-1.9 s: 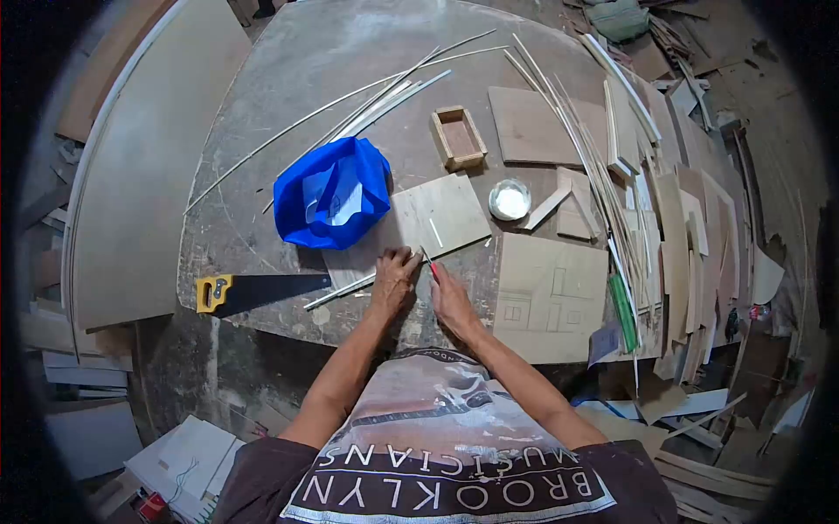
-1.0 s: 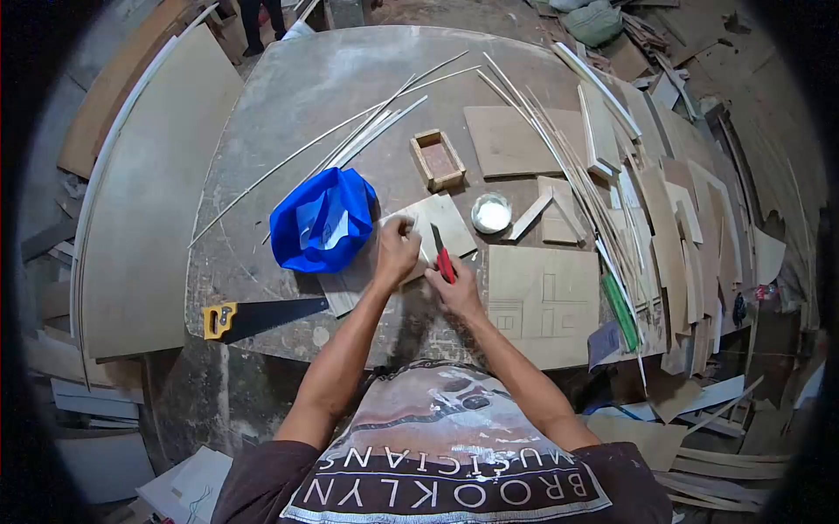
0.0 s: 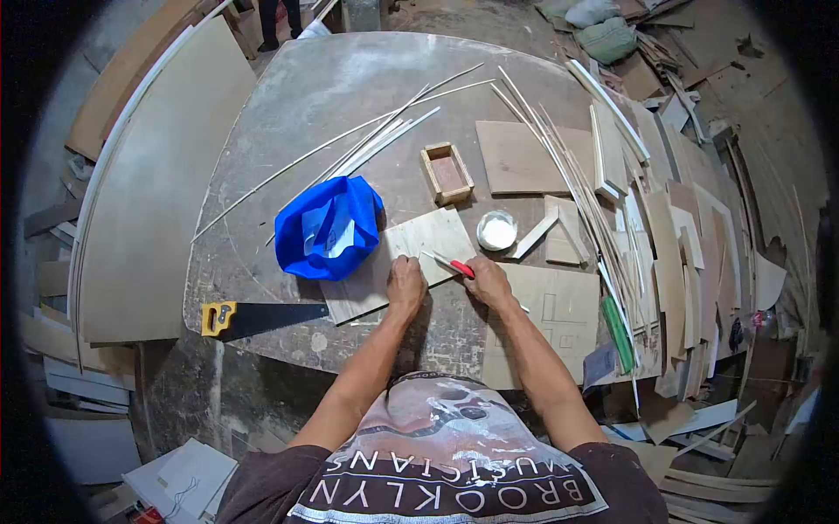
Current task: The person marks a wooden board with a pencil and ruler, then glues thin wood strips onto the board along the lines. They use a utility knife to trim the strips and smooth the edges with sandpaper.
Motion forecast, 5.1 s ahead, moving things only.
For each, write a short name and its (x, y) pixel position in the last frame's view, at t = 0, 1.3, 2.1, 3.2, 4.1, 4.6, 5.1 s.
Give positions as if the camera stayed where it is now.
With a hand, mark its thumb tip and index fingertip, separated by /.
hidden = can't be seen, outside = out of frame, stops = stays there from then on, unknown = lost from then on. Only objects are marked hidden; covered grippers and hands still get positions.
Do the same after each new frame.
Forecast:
red utility knife: (458, 266) (431, 258) (427, 251) (428, 254) (428, 255) (431, 249) (425, 273)
left hand: (416, 266)/(415, 267) (404, 262)/(403, 257) (408, 267)/(407, 259) (407, 266)/(405, 261) (403, 270)/(405, 261) (404, 268)/(407, 259) (392, 260)/(404, 253)
right hand: (467, 279)/(468, 272) (439, 267)/(440, 259) (436, 261)/(437, 254) (439, 263)/(434, 252) (439, 262)/(435, 254) (437, 260)/(435, 250) (413, 276)/(424, 282)

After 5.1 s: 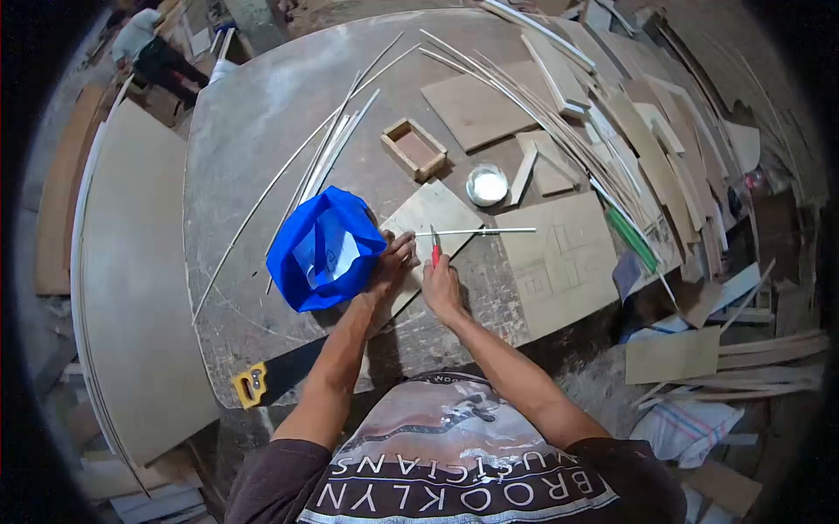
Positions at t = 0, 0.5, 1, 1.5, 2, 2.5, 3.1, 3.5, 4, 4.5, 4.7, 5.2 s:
red utility knife: (437, 253) (452, 277) (470, 294) (470, 294) (470, 294) (470, 294) (470, 294) (470, 294) hidden hidden hidden (467, 312)
thin wood strip: (472, 232) (474, 232) (510, 245) (612, 221) (601, 215) (602, 215) (602, 216) (602, 219) (546, 253) (438, 258) stops
left hand: (398, 254)/(406, 242) (409, 257)/(412, 238) (409, 258)/(412, 240) (456, 259)/(451, 247) (546, 266)/(551, 240) (552, 258)/(558, 230) (554, 252)/(557, 229) (560, 245)/(554, 225) (491, 277)/(483, 274) (388, 291)/(380, 295) stops
right hand: (426, 261)/(438, 262) (455, 275)/(466, 265) (484, 245)/(479, 238) (582, 226)/(580, 225) (574, 225)/(570, 223) (574, 225)/(570, 224) (572, 226)/(571, 223) (572, 229)/(571, 223) (498, 280)/(497, 273) (400, 292)/(396, 286) (408, 290)/(406, 282) (471, 323)/(472, 309)

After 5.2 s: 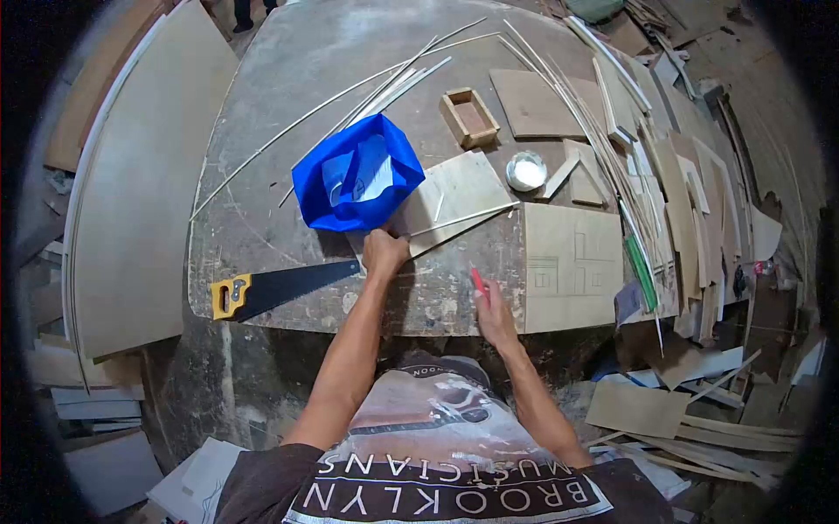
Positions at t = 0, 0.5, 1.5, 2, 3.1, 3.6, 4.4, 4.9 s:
red utility knife: (477, 279) (418, 262) (415, 269) (418, 276) (424, 253) (433, 273) (449, 309) (531, 355)
thin wood strip: (459, 220) (459, 220) (460, 227) (465, 236) (475, 231) (475, 231) (484, 258) (567, 337)
left hand: (403, 238)/(390, 240) (406, 237)/(390, 238) (406, 250)/(401, 241) (409, 259)/(410, 253) (416, 242)/(415, 236) (416, 246)/(415, 237) (419, 277)/(416, 269) (515, 323)/(520, 315)
right hand: (477, 292)/(481, 280) (424, 276)/(428, 252) (420, 282)/(429, 277) (421, 290)/(430, 288) (416, 279)/(434, 248) (416, 278)/(431, 252) (449, 313)/(450, 308) (520, 355)/(510, 358)

